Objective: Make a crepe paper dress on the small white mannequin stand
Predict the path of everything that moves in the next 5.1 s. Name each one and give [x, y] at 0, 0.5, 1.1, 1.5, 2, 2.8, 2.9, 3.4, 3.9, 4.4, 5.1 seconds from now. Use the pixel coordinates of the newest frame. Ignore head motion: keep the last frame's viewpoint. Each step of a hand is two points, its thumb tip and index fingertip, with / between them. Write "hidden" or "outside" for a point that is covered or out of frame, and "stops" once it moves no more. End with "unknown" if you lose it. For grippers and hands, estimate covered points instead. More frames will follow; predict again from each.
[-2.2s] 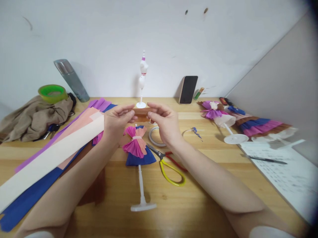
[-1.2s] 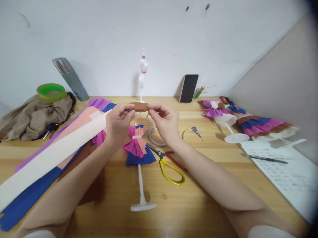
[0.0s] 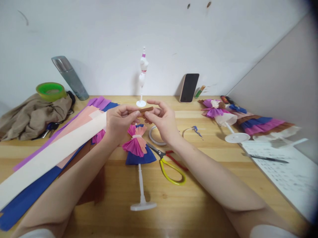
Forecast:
right hand: [144, 113]/[147, 104] [144, 112]/[148, 113] [146, 112]/[150, 112] [145, 112]/[151, 112] [146, 112]/[147, 106] [147, 111]/[147, 110] [147, 111]/[147, 110] [146, 111]/[150, 112] [147, 111]/[150, 112] [147, 112]/[145, 107] [146, 111]/[146, 110]

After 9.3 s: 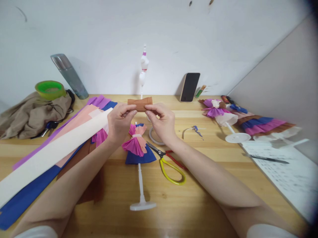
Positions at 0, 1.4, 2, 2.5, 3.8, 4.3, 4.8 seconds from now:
small brown crepe paper piece: [141, 104] [142, 107] [141, 107] [141, 108] [141, 111] [139, 115] [140, 115]
left hand: [136, 110]/[138, 109] [138, 111]/[134, 110] [135, 110]/[138, 107] [134, 110]/[138, 109] [137, 112]/[135, 108] [141, 117]/[143, 108] [138, 116]/[137, 120]
right hand: [147, 111]/[143, 108] [147, 111]/[150, 111] [148, 110]/[144, 109] [147, 110]/[143, 108] [146, 112]/[144, 107] [145, 115]/[142, 118] [144, 115]/[142, 117]

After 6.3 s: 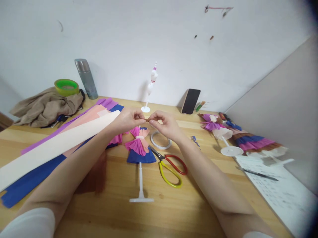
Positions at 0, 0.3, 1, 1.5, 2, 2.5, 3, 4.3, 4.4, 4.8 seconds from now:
small brown crepe paper piece: [147, 120] [147, 120] [146, 121] [147, 113] [146, 109] [143, 105] [144, 105] [149, 110] stops
scissors with yellow and red handles: [165, 163] [165, 163] [165, 163] [165, 163] [165, 163] [165, 163] [175, 168] [172, 117] [169, 119] [164, 124]
left hand: [143, 121]/[142, 123] [142, 122]/[143, 123] [135, 109]/[134, 112] [133, 110]/[134, 104] [153, 118]/[153, 114] [148, 110]/[144, 117] [148, 109]/[146, 116] [141, 110]/[140, 117] stops
right hand: [150, 121]/[149, 122] [151, 121]/[151, 123] [152, 125]/[151, 126] [152, 119]/[152, 120] [147, 117]/[148, 119] [154, 113]/[153, 114] [176, 173]/[171, 163] [168, 114]/[161, 109] [163, 119]/[158, 113] [156, 125]/[152, 117]

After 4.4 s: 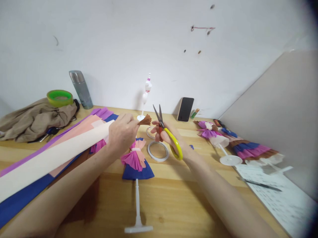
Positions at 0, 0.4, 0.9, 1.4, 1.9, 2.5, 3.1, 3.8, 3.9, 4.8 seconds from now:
scissors with yellow and red handles: [164, 130] [161, 135] [159, 136] [158, 136] [158, 136] [158, 137] [158, 137] [158, 137] stops
left hand: [136, 121]/[135, 129] [135, 121]/[134, 127] [131, 122]/[132, 128] [129, 123]/[130, 128] [128, 123]/[130, 128] [132, 123]/[129, 128] [130, 122]/[129, 128] [129, 122]/[128, 128] [128, 121]/[128, 128] [126, 121]/[127, 127]
right hand: [159, 131]/[153, 124] [152, 138]/[147, 128] [150, 139]/[146, 132] [149, 139]/[146, 135] [150, 139]/[147, 135] [149, 139]/[148, 139] [149, 140]/[153, 144] [147, 140]/[158, 146] [147, 140]/[158, 146] [148, 142]/[154, 144]

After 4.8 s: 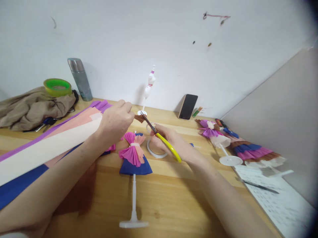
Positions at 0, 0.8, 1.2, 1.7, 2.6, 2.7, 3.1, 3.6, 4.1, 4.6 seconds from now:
small brown crepe paper piece: [140, 118] [150, 117] [147, 116] [147, 117] [143, 122] stops
scissors with yellow and red handles: [158, 135] [172, 127] [164, 131] [161, 133] stops
left hand: [126, 114]/[126, 121] [141, 119]/[142, 126] [135, 116]/[134, 123] [137, 116]/[135, 123] [140, 123]/[145, 125] [140, 122]/[145, 125] [139, 122]/[146, 125] [139, 122]/[147, 124] [139, 122]/[146, 125] [139, 123]/[143, 126]
right hand: [148, 137]/[154, 139] [158, 126]/[159, 122] [151, 130]/[151, 126] [148, 131]/[153, 127] [146, 135]/[153, 128] [146, 136]/[153, 128] [146, 135]/[154, 129] [146, 136]/[154, 128] [146, 134]/[155, 130] [150, 130]/[157, 132]

